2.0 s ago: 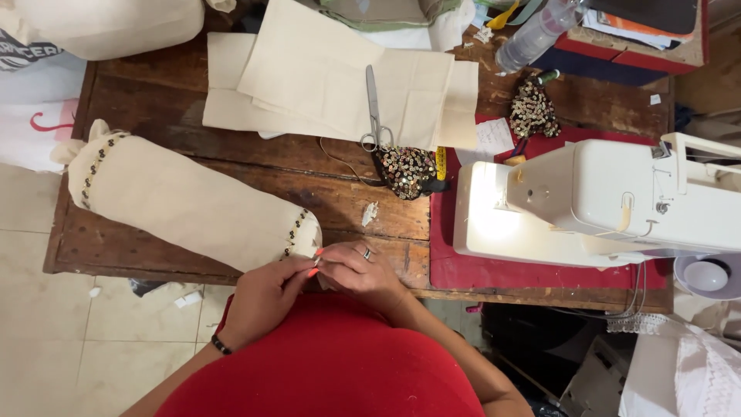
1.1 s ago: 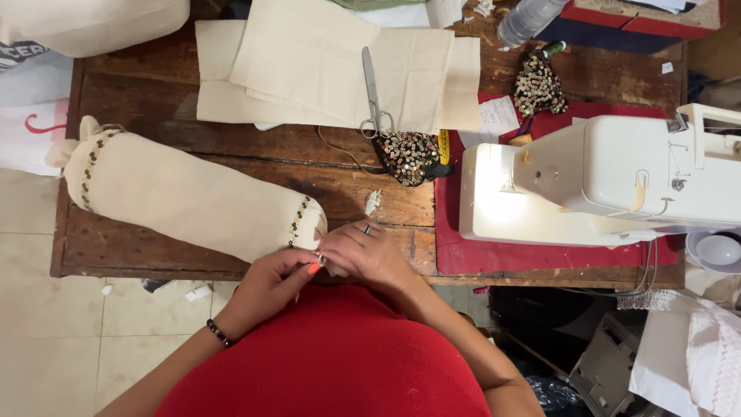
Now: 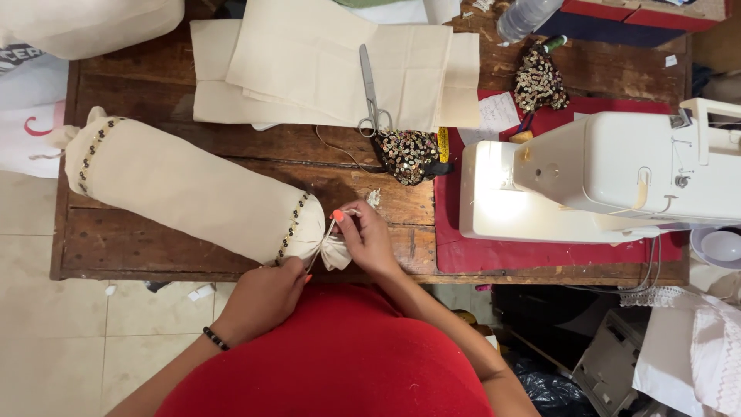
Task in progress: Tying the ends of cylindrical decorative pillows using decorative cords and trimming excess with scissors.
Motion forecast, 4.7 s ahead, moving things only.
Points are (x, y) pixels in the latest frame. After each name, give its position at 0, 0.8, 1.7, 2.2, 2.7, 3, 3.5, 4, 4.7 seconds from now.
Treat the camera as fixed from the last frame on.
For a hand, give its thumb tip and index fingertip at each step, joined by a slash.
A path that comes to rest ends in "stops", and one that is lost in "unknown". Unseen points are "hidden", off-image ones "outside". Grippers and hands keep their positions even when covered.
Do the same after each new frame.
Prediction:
cream bolster pillow with beaded trim: (191, 192) (192, 189) (185, 194) (185, 187) (190, 199) (195, 195) (191, 201) (193, 199) (202, 205)
thin beige cord: (322, 242) (328, 242) (318, 246) (325, 238) (324, 241) (333, 232) (345, 219) (344, 215) (343, 210)
left hand: (305, 277)/(291, 279) (292, 269)/(297, 277) (298, 260)/(298, 246) (312, 256)/(310, 251) (317, 264)/(309, 259) (341, 259)/(308, 256) (319, 246)/(306, 250) (334, 251)/(313, 251) (343, 265)/(318, 254)
right hand: (338, 214)/(335, 217) (330, 241)/(326, 237) (345, 250)/(346, 232) (333, 258)/(329, 255) (336, 242)/(336, 239) (326, 233)/(322, 231) (339, 240)/(335, 243) (352, 237)/(344, 245) (347, 236)/(344, 223)

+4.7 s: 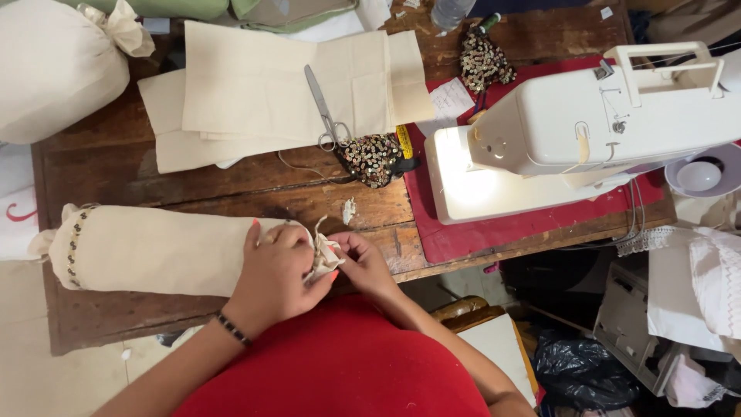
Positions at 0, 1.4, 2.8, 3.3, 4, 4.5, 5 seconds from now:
left hand: (330, 278)/(304, 273) (328, 246)/(306, 248) (307, 266)/(309, 232) (307, 255)/(309, 232) (306, 270)/(304, 262) (287, 268)/(288, 268) (276, 273)/(283, 271)
right hand: (330, 249)/(324, 237) (318, 265)/(324, 271) (324, 267)/(324, 265) (320, 257)/(323, 257) (322, 237)/(335, 266) (315, 232)/(332, 241) (322, 230)/(339, 241)

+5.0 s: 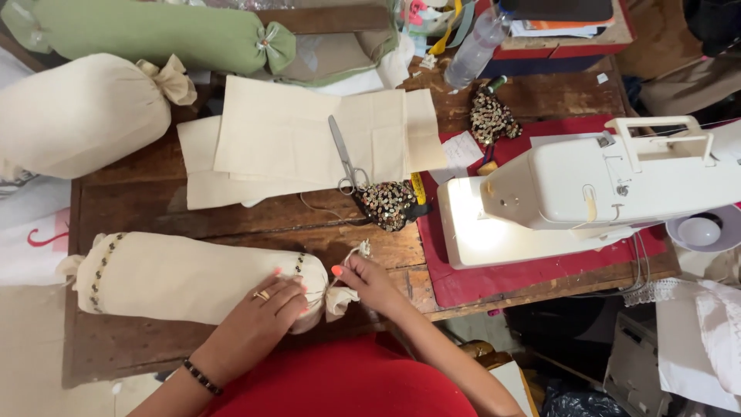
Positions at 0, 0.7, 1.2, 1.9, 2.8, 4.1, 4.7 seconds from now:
cream bolster pillow with beaded trim: (199, 281) (213, 291) (217, 266) stops
thin beige cord: (339, 270) (369, 268) (351, 282) (358, 294) (356, 289) (335, 230) (335, 238)
left hand: (292, 310)/(300, 309) (261, 303)/(281, 236) (315, 315)/(338, 248) (345, 302)/(337, 255) (339, 272)/(337, 256) (334, 262)/(332, 259) (331, 297)/(329, 251)
right hand: (336, 269)/(352, 280) (385, 254)/(384, 257) (348, 280)/(347, 274) (355, 267)/(361, 254) (356, 253)/(354, 254) (349, 265)/(352, 263) (377, 267)/(374, 255)

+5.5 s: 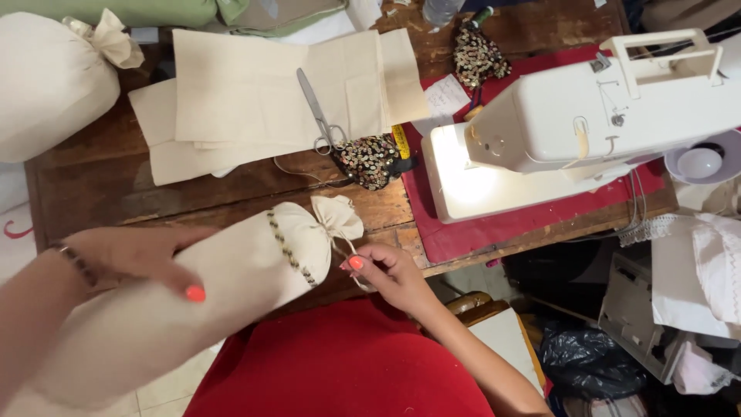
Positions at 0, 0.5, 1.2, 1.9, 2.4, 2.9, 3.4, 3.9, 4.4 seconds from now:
cream bolster pillow with beaded trim: (191, 299) (215, 289) (199, 259) (200, 263) (194, 261) (189, 257) (192, 264) (188, 269) (187, 261)
thin beige cord: (343, 249) (349, 274) (335, 243) (335, 247) (329, 244) (332, 239) (323, 238) (321, 239) (320, 245)
left hand: (200, 298)/(243, 248) (267, 256)/(286, 214) (315, 213)/(310, 228) (330, 252)/(330, 267) (324, 240)/(325, 247) (318, 247)/(315, 243) (318, 234)/(324, 242) (324, 282)/(332, 268) (317, 289)/(336, 277)
right hand: (354, 260)/(344, 268) (351, 253)/(357, 252) (347, 264)/(350, 256) (340, 241)/(342, 253) (330, 250)/(327, 238) (335, 239)/(336, 233) (329, 237)/(325, 230) (326, 210)/(332, 209) (314, 211)/(328, 209)

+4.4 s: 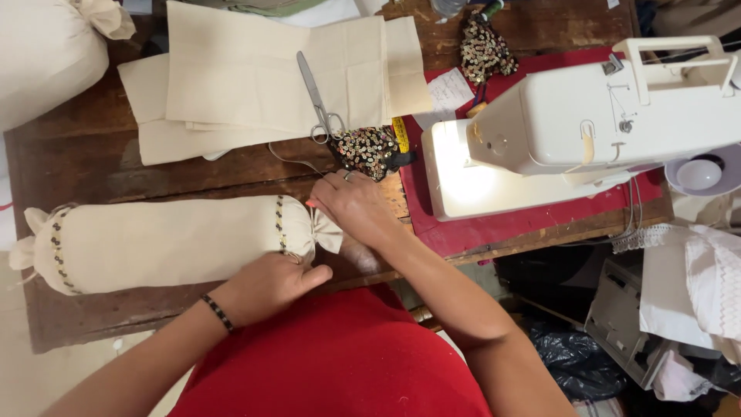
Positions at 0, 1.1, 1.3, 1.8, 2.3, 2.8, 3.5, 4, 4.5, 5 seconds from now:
cream bolster pillow with beaded trim: (174, 243) (182, 235) (179, 234) (166, 219) (154, 224) (154, 224) (163, 222) (166, 213) stops
metal scissors: (317, 102) (317, 102) (317, 102) (317, 102) (317, 102) (318, 98) (354, 268) (347, 254) (328, 247) (331, 247)
thin beige cord: (313, 234) (319, 217) (317, 218) (320, 211) (319, 218) (319, 210) (312, 221) (310, 233) stops
left hand: (307, 279)/(328, 268) (313, 252)/(308, 237) (315, 240)/(310, 236) (319, 230)/(323, 224) (310, 226)/(304, 227) (306, 219)/(306, 216) (311, 214)/(310, 206) (312, 239)/(316, 227) stops
right hand: (309, 200)/(323, 198) (329, 217)/(326, 209) (330, 215)/(326, 207) (316, 243)/(320, 215) (305, 225)/(303, 221) (327, 126)/(329, 125) (355, 324)/(374, 277) (368, 293)/(372, 256) (354, 277)/(359, 246) (352, 274)/(355, 245)

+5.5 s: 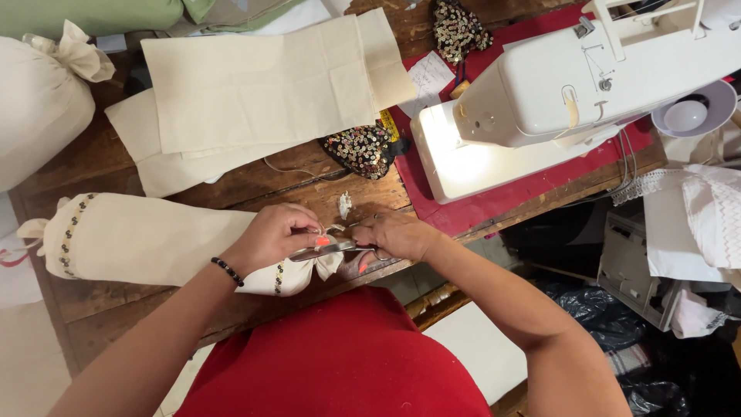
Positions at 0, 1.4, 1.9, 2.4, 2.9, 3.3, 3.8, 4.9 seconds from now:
cream bolster pillow with beaded trim: (177, 243) (174, 248) (189, 319) (198, 297) (233, 284) (241, 271) (228, 256) (239, 254)
metal scissors: (339, 247) (369, 194) stops
thin beige cord: (324, 236) (288, 113) stops
left hand: (322, 243)/(319, 235) (219, 312)/(244, 251) (203, 327)/(254, 257) (236, 279)/(260, 214) (318, 243)/(327, 230) (310, 225)/(313, 226) (294, 205)/(299, 205) (309, 186)/(316, 186)
right hand: (359, 276)/(358, 241) (337, 266)/(324, 256) (332, 227)/(342, 243) (321, 262)/(332, 239) (334, 248)/(330, 245) (320, 244)/(324, 240) (300, 224)/(313, 211) (323, 206)/(327, 202)

